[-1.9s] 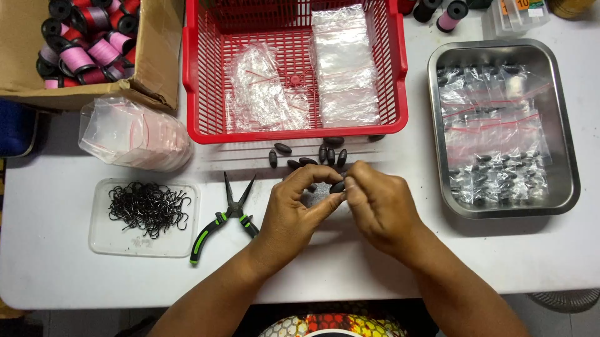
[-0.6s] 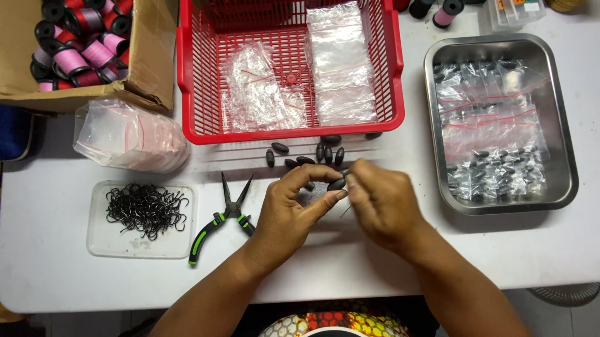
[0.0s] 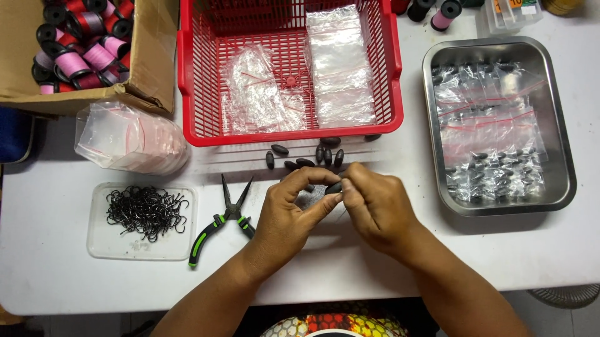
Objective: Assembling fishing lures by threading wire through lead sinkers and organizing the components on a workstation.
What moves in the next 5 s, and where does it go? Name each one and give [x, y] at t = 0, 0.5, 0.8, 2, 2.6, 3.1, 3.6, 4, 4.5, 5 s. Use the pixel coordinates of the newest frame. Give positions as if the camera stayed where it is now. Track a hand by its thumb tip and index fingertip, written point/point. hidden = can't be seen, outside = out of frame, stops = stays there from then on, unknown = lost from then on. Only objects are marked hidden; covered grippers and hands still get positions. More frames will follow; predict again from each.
thin bent metal wire: [360, 202] [359, 204] [361, 202] [365, 202] [344, 208] [360, 198] [350, 209] [362, 198] [360, 198] [349, 205]
left hand: [341, 194]/[338, 179] [342, 196]/[342, 179] [343, 197]/[343, 180] [338, 187]/[348, 178] [341, 198]/[337, 177] [345, 198]/[341, 183] [342, 195]/[338, 180] [343, 196]/[340, 181] [339, 189]/[346, 177] [335, 184]/[346, 177]
right hand: [346, 181]/[347, 198] [369, 170]/[362, 186] [374, 167]/[367, 187] [382, 165]/[372, 186] [348, 174]/[347, 188] [366, 163]/[359, 177] [346, 178]/[348, 195] [377, 163]/[368, 181] [363, 165]/[359, 182] [351, 171]/[348, 187]

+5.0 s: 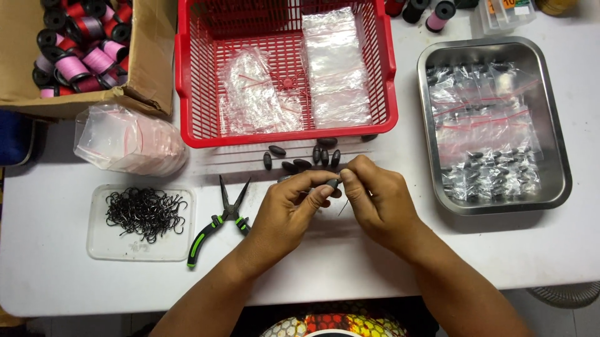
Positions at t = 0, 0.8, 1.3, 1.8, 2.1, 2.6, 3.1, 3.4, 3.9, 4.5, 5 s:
thin bent metal wire: [345, 204] [342, 203] [348, 201] [345, 206] [361, 197] [346, 207] [358, 196] [361, 194] [342, 209] [348, 204] [352, 204]
left hand: [331, 183]/[342, 176] [337, 192]/[330, 177] [338, 193]/[333, 178] [338, 195]/[334, 181] [338, 197]/[334, 182] [338, 194]/[336, 180] [339, 196]/[337, 182] [339, 195]/[336, 183] [336, 193]/[335, 181] [334, 188]/[341, 181] [332, 187]/[344, 184]
right hand: [347, 171]/[344, 186] [338, 173]/[339, 191] [346, 166]/[347, 188] [344, 169]/[344, 194] [369, 159]/[363, 179] [344, 174]/[347, 196] [360, 161]/[361, 184] [367, 160]/[365, 181] [336, 178]/[342, 201] [349, 170]/[350, 193] [349, 169]/[355, 194]

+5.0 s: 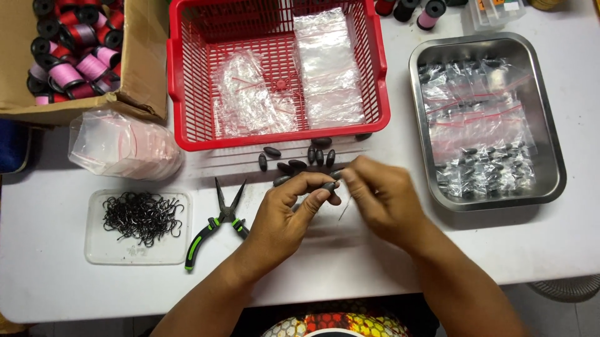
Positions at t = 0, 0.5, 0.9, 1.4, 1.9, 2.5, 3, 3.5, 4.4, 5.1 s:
thin bent metal wire: [348, 204] [356, 193] [346, 200] [359, 195] [387, 177] [379, 180] [365, 190] [366, 189] [346, 203] [354, 195]
left hand: [327, 187]/[340, 184] [332, 195]/[333, 178] [332, 193]/[334, 180] [330, 189]/[339, 182] [333, 191]/[341, 178] [329, 191]/[336, 172] [337, 196]/[333, 181] [336, 196]/[334, 183] [331, 190]/[332, 179] [330, 190]/[333, 179]
right hand: [345, 170]/[351, 195] [360, 153]/[358, 178] [346, 167]/[349, 189] [366, 161]/[364, 184] [420, 133]/[403, 163] [404, 142]/[389, 169] [380, 155]/[372, 181] [379, 156]/[373, 181] [351, 167]/[351, 188] [358, 162]/[357, 188]

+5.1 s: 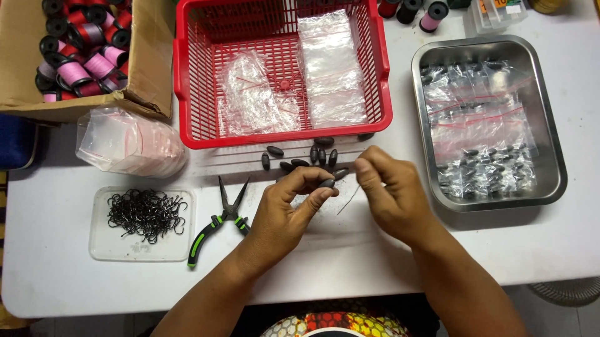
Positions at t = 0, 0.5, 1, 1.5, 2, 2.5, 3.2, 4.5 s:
thin bent metal wire: [354, 193] [350, 200] [339, 207] [361, 192] [360, 191] [339, 207] [363, 191] [345, 204]
left hand: [331, 187]/[334, 177] [330, 188]/[336, 179] [326, 185]/[337, 180] [326, 187]/[337, 182] [332, 193]/[330, 179] [329, 188]/[333, 179] [326, 187]/[333, 181] [317, 182]/[335, 189]
right hand: [358, 160]/[358, 185] [357, 163]/[352, 184] [335, 172]/[339, 198] [370, 154]/[368, 183] [368, 152]/[366, 180] [337, 172]/[346, 199] [370, 159]/[368, 181] [350, 167]/[351, 193]

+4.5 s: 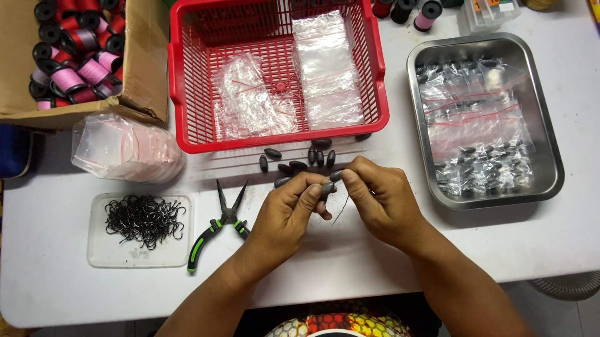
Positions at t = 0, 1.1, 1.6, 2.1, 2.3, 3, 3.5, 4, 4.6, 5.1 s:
thin bent metal wire: [344, 205] [346, 193] [354, 189] [348, 196] [339, 203] [339, 206] [337, 207] [343, 201] stops
left hand: [315, 183]/[334, 190] [326, 187]/[331, 180] [326, 187]/[333, 181] [325, 186]/[333, 182] [325, 185]/[333, 181] [325, 184]/[335, 186] [323, 186]/[335, 188] [331, 191]/[331, 183] stops
right hand: [348, 168]/[350, 194] [354, 168]/[344, 185] [363, 164]/[352, 182] [353, 170]/[345, 188] [340, 176]/[331, 195] [340, 175]/[335, 195] [338, 179]/[332, 198] [347, 175]/[339, 193] [343, 178]/[339, 197] [347, 175]/[344, 193]

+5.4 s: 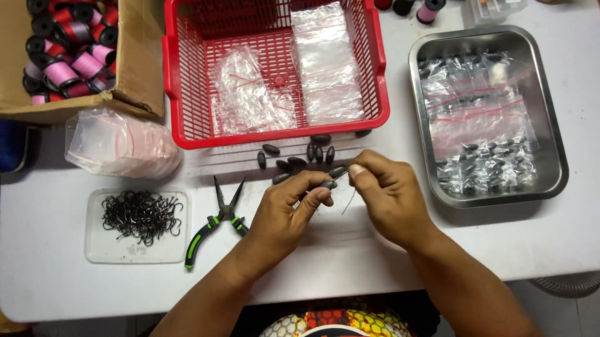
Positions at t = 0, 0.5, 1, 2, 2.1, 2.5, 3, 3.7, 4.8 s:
dark oval lead sinker: [327, 185] [330, 186] [322, 181] [319, 178] [318, 178] [318, 177] [313, 179] [319, 181] [323, 186]
thin bent metal wire: [352, 198] [347, 204] [406, 176] [396, 179] [395, 179] [394, 179] [392, 176] [359, 186] [357, 188]
left hand: [325, 184]/[335, 184] [325, 184]/[338, 185] [325, 187]/[334, 176] [317, 184]/[326, 162] [318, 184]/[329, 164] [321, 181]/[327, 156] [315, 181]/[316, 175] [328, 187]/[327, 170] [333, 194]/[332, 176]
right hand: [355, 166]/[348, 187] [350, 171]/[346, 193] [456, 137]/[442, 156] [432, 142]/[419, 160] [430, 142]/[418, 160] [426, 139]/[411, 160] [424, 138]/[407, 158] [375, 159]/[362, 177] [367, 158]/[357, 176]

